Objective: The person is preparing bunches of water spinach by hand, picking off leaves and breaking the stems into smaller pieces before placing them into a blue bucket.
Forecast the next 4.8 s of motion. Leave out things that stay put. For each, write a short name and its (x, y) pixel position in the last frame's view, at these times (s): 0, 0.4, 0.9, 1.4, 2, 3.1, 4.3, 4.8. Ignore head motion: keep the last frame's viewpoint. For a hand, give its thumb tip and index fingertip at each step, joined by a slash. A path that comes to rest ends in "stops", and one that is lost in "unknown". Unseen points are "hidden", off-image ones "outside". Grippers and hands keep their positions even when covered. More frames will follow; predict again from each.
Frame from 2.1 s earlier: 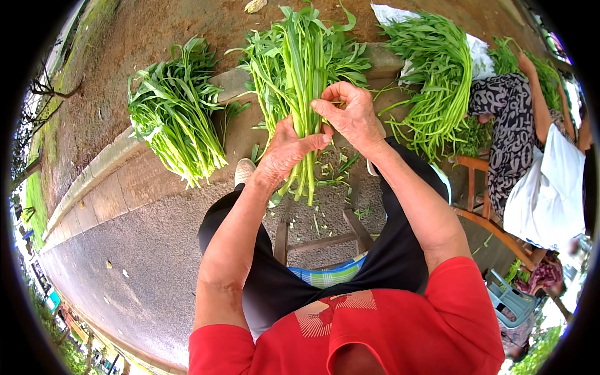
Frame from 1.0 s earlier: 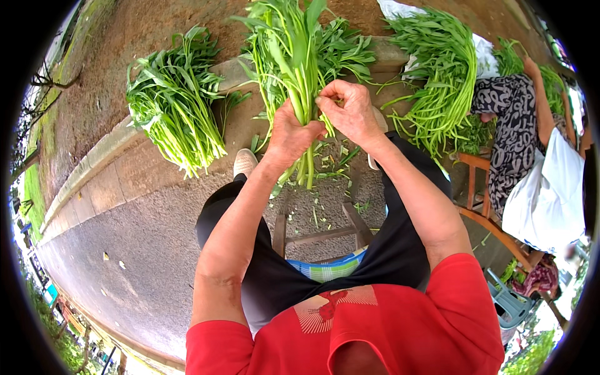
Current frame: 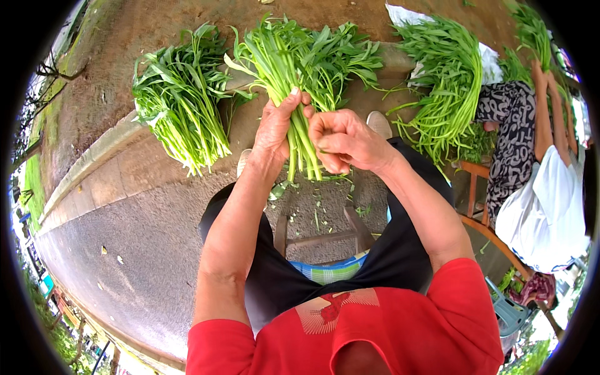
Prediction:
bunch of water spinach: (286, 89) (309, 77) (323, 77) (311, 85) (307, 91) (288, 82) (289, 88) (278, 83)
left hand: (299, 88)/(302, 95) (330, 112)/(332, 107) (338, 121)/(342, 111) (328, 114)/(331, 107) (327, 117)/(328, 107) (301, 88)/(310, 93) (295, 93)/(308, 97) (287, 89)/(297, 92)
right hand: (320, 133)/(320, 140) (341, 87)/(339, 91) (350, 86)/(346, 93) (341, 90)/(341, 95) (333, 106)/(329, 99) (347, 85)/(341, 92) (348, 75)/(335, 89) (336, 107)/(334, 111)

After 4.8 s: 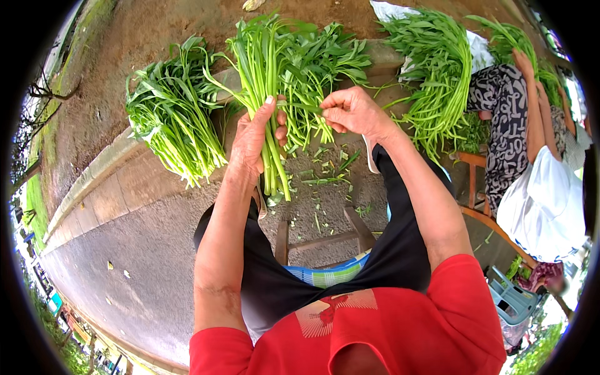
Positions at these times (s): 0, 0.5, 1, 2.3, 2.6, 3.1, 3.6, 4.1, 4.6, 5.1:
bunch of water spinach: (263, 94) (271, 95) (265, 98) (271, 99) (281, 95) (282, 102) (301, 173) (313, 311) (299, 325) (310, 320)
left hand: (272, 99)/(284, 101) (282, 102)/(294, 103) (278, 102)/(287, 104) (284, 102)/(294, 105) (296, 107)/(302, 110) (296, 111)/(305, 115) (320, 203)/(331, 189) (333, 323)/(344, 297) (324, 333)/(332, 311) (330, 330)/(336, 311)
right hand: (324, 112)/(322, 116) (341, 86)/(333, 88) (317, 115)/(315, 121) (319, 114)/(320, 124) (331, 102)/(331, 108) (316, 102)/(313, 113) (358, 165)/(347, 174) (366, 305)/(358, 293) (366, 316)/(355, 311) (363, 316)/(354, 309)

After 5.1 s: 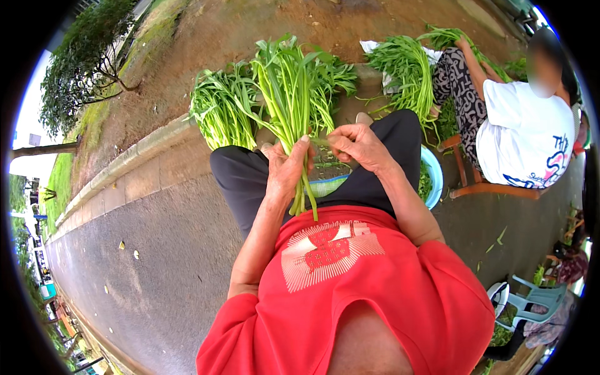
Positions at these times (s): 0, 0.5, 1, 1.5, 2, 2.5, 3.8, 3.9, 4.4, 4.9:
bunch of water spinach: (292, 120) (292, 124) (294, 126) (291, 125) (300, 129) (303, 130) (275, 128) (280, 119) (278, 120) (285, 114)
left hand: (306, 137)/(311, 132) (306, 139)/(313, 135) (307, 143)/(313, 139) (306, 142)/(312, 137) (310, 146)/(314, 148) (319, 161)/(318, 155) (280, 122)/(285, 106) (285, 120)/(288, 105) (281, 122)/(286, 105) (292, 120)/(297, 103)
right hand: (332, 139)/(327, 145) (331, 142)/(327, 149) (329, 153)/(326, 154) (338, 132)/(336, 136) (315, 145)/(315, 150) (320, 148)/(321, 148) (429, 163)/(428, 167) (430, 161)/(429, 166) (427, 169)/(427, 172) (374, 130)/(372, 120)

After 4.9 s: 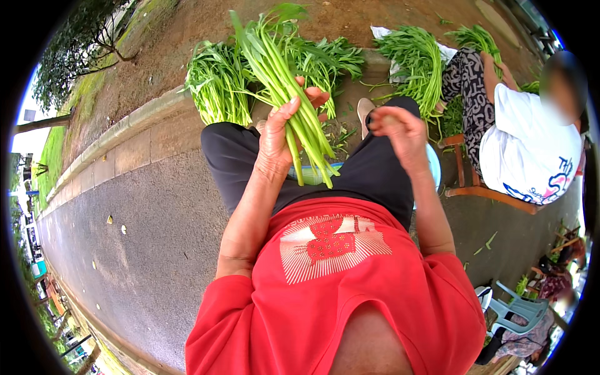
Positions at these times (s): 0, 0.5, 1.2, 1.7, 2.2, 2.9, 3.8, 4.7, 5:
bunch of water spinach: (288, 92) (289, 100) (314, 98) (332, 95) (342, 99) (331, 109) (305, 86) (323, 93) (320, 98)
left hand: (296, 99)/(302, 81) (297, 102)/(301, 84) (335, 123)/(313, 102) (313, 123)/(318, 121) (301, 122)/(302, 109) (308, 138)/(316, 134) (331, 140)/(344, 134) (325, 155)/(325, 145) (321, 156)/(322, 149)
right hand: (383, 120)/(382, 108) (319, 138)/(313, 141) (311, 165)/(305, 149) (341, 152)/(323, 135) (342, 148)/(329, 135) (320, 152)/(312, 144) (322, 167)/(304, 149) (328, 91)/(332, 71) (341, 91)/(334, 82)

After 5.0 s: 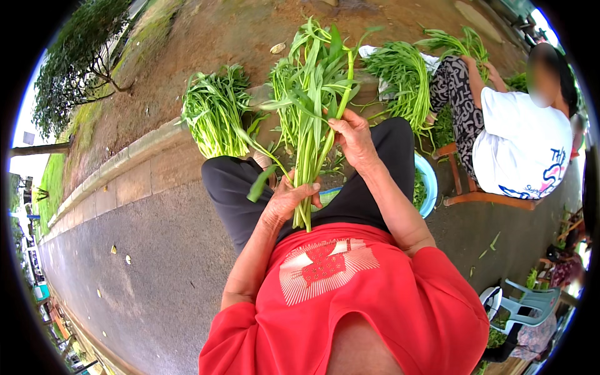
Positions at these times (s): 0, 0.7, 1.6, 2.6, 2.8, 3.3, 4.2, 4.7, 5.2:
bunch of water spinach: (312, 129) (309, 133) (297, 130) (299, 129) (295, 125) (295, 141) (291, 143) (302, 130) (293, 153)
left hand: (318, 185)/(318, 178) (314, 188)/(316, 169) (320, 181)/(316, 162) (323, 174)/(315, 158) (320, 170)/(310, 156) (310, 174)/(311, 163) (303, 180)/(311, 155) (324, 185)/(325, 173) (302, 172)/(309, 160)
right hand: (332, 121)/(324, 112) (334, 118)/(325, 111) (318, 157)/(311, 151) (300, 161)/(301, 150) (299, 161)/(303, 157) (357, 120)/(354, 133) (318, 146)/(315, 145) (321, 138)/(322, 142) (323, 138)/(318, 141)

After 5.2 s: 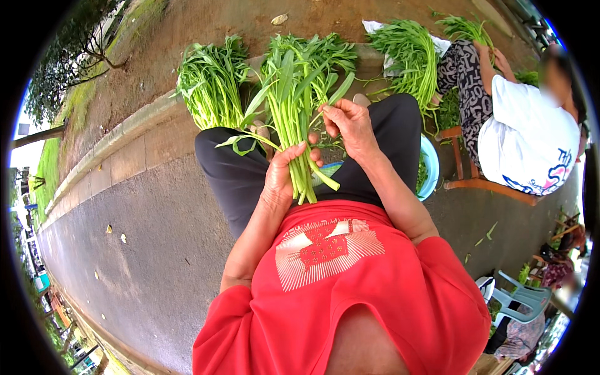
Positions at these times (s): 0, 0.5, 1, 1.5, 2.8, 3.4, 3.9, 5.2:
bunch of water spinach: (292, 124) (292, 108) (309, 102) (313, 97) (273, 114) (289, 106) (276, 114) (265, 112)
left hand: (301, 144)/(309, 132) (314, 154)/(315, 139) (316, 152)/(316, 145) (315, 156)/(313, 149) (277, 160)/(285, 138) (292, 165)/(296, 151) (280, 164)/(285, 145) (279, 162)/(283, 135)
right hand: (325, 109)/(320, 112) (316, 129)/(318, 129) (380, 89)/(377, 87) (307, 111)/(301, 100) (405, 77)/(405, 57) (362, 77)/(364, 67) (363, 66)/(361, 67) (425, 111)/(427, 102)

